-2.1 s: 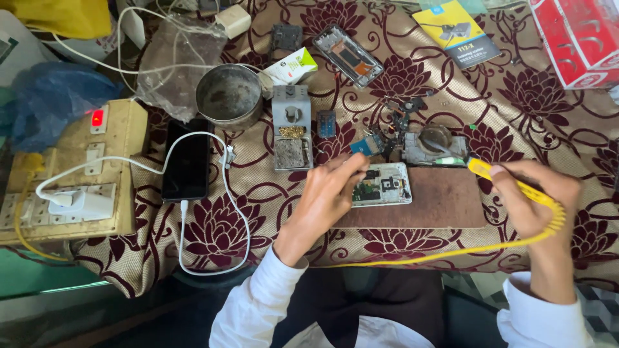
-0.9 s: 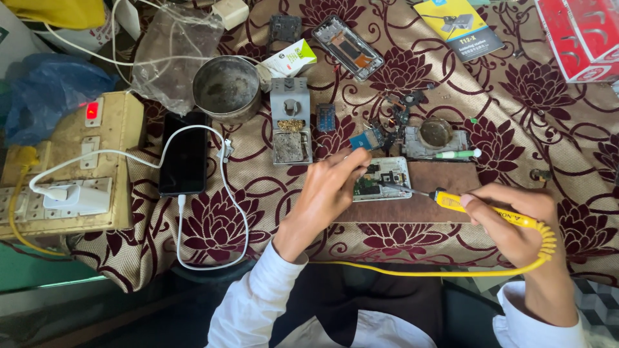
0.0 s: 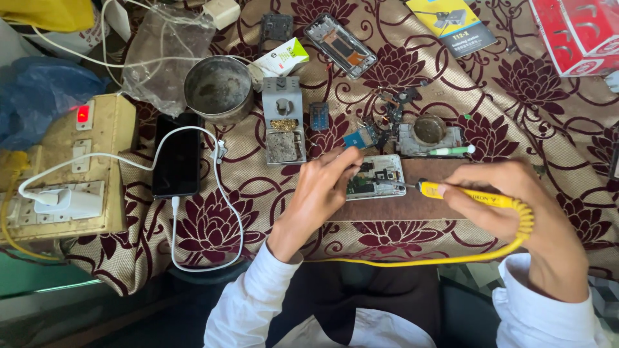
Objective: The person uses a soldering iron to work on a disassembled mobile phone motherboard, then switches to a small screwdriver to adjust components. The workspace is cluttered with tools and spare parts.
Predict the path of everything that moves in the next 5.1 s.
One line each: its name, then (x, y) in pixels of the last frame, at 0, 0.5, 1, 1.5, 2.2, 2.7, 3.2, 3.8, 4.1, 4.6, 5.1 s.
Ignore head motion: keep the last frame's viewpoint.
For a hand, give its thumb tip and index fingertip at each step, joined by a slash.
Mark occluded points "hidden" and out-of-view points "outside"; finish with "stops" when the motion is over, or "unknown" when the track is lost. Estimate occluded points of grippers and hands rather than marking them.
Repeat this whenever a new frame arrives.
yellow soldering iron: (434, 190) (437, 183) (428, 170) (430, 170) (432, 168) (428, 171) (447, 182) (448, 199) (448, 200) (447, 200) (457, 190)
right hand: (447, 196)/(454, 198) (450, 186)/(456, 191) (438, 170)/(452, 173) (437, 172)/(446, 176) (445, 160)/(455, 171) (438, 173)/(443, 172) (463, 182)/(466, 187) (464, 201)/(463, 204) (465, 201)/(463, 204) (464, 202)/(464, 209) (476, 190)/(475, 197)

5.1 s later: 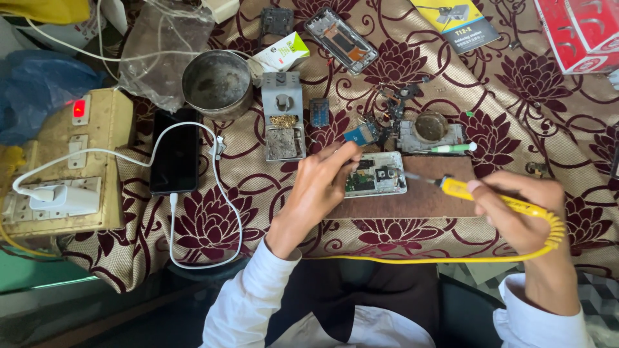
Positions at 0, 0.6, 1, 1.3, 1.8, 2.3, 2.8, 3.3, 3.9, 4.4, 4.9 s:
yellow soldering iron: (458, 189) (474, 139) (362, 118) (312, 119) (288, 112) stops
purple and white screwdriver: hidden hidden (289, 167) (270, 171) (243, 171) (342, 198) (399, 171) (410, 187) (421, 202) (437, 182) (430, 188)
opened white phone with green motherboard: (368, 176) (365, 179) (341, 184) (341, 184) (341, 184) (341, 184) (341, 184) (341, 184) (341, 184) (341, 184) (362, 172)
left hand: (351, 165)/(354, 156) (351, 170)/(358, 159) (299, 167)/(296, 156) (285, 167)/(278, 159) (257, 164)/(251, 158) (350, 208)/(355, 194) (399, 203)/(414, 165) (376, 216)/(400, 178) (422, 219)/(440, 202) (402, 228)/(425, 208) (346, 208)/(362, 164)
right hand: (478, 189)/(476, 196) (487, 141)/(493, 138) (368, 115)/(373, 112) (307, 116)/(315, 116) (286, 121)/(285, 109) (479, 131)/(478, 107) (318, 282)/(335, 222) (437, 178)/(452, 139) (411, 200)/(414, 174) (425, 188)/(424, 171) (415, 186)/(412, 178)

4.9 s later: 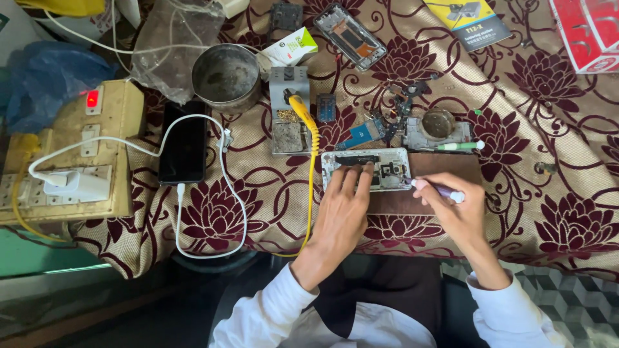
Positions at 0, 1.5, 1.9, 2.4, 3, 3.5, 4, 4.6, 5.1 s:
purple and white screwdriver: (435, 189) (429, 192) (426, 191) (426, 200) (422, 178) (423, 187) (424, 199) (423, 186) (419, 195)
left hand: (350, 206)/(367, 163) (352, 194)/(378, 147) (354, 190)/(382, 147) (353, 193)/(379, 150) (354, 195)/(380, 152) (353, 196)/(378, 150) (354, 196)/(377, 151) (354, 192)/(380, 150) (356, 197)/(380, 152)
right hand: (420, 187)/(417, 179) (411, 190)/(407, 183) (409, 190)/(404, 184) (412, 195)/(407, 188) (403, 177)/(406, 190) (404, 188)/(402, 184) (407, 193)/(404, 189) (406, 183)/(412, 196) (403, 190)/(403, 188)

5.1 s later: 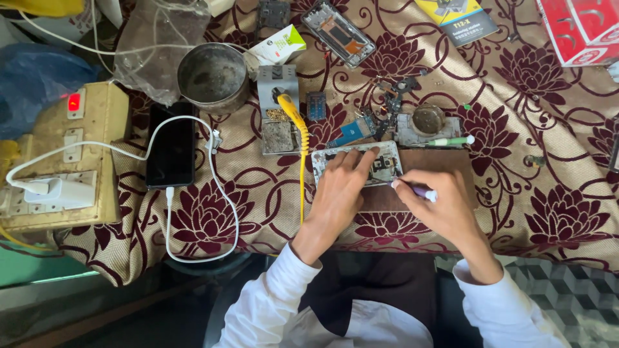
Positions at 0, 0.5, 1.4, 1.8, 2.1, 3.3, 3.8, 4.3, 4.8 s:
purple and white screwdriver: (414, 189) (407, 186) (408, 171) (410, 169) (411, 169) (417, 178) (408, 191) (402, 197) (405, 200)
left hand: (350, 193)/(374, 147) (349, 189)/(376, 146) (347, 189)/(373, 147) (347, 188)/(373, 148) (348, 188)/(373, 148) (345, 186)/(370, 150) (344, 184)/(368, 147) (351, 178)/(362, 160) (351, 173)/(359, 160)
right hand: (397, 185)/(398, 182) (392, 183)/(394, 180) (394, 167)/(396, 181) (396, 166)/(399, 182) (397, 164)/(400, 182) (401, 173)/(400, 185) (392, 190)/(394, 177) stops

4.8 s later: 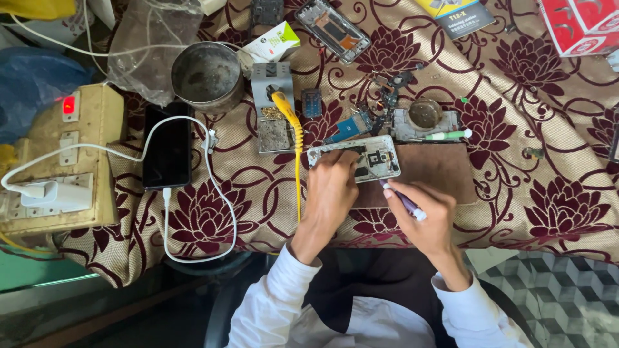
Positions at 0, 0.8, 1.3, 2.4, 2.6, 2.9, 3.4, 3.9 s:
purple and white screwdriver: (401, 198) (409, 198) (392, 208) (391, 204) (393, 208) (398, 202) (389, 205) (390, 203)
left hand: (347, 171)/(354, 158) (361, 195)/(360, 187) (354, 209)/(355, 183) (359, 210)/(359, 175) stops

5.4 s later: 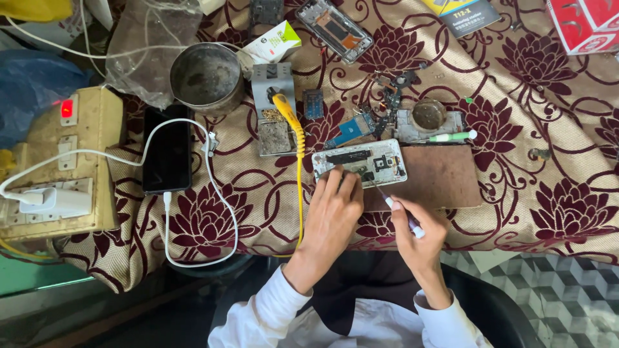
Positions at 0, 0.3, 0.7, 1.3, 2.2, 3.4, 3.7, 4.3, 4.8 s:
purple and white screwdriver: (403, 215) (404, 215) (399, 219) (403, 215) (408, 212) (421, 211) (421, 211) (426, 217) (422, 212)
opened white phone with green motherboard: (359, 165) (359, 166) (360, 166) (359, 165) (359, 164) (359, 167) (360, 169) (372, 173) (373, 171)
left hand: (351, 205)/(353, 177) (351, 207)/(354, 178) (351, 205)/(354, 177) (351, 206)/(354, 177) (351, 208)/(355, 177) (352, 205)/(351, 177) (354, 207)/(359, 179) (370, 219)/(375, 191) (370, 219)/(374, 190)
right hand: (396, 206)/(394, 197) (396, 206)/(394, 196) (394, 207)/(392, 199) (395, 206)/(394, 198) (400, 205)/(397, 195) (414, 201)/(413, 191) (413, 201)/(412, 192) (418, 208)/(417, 197) (415, 204)/(413, 196)

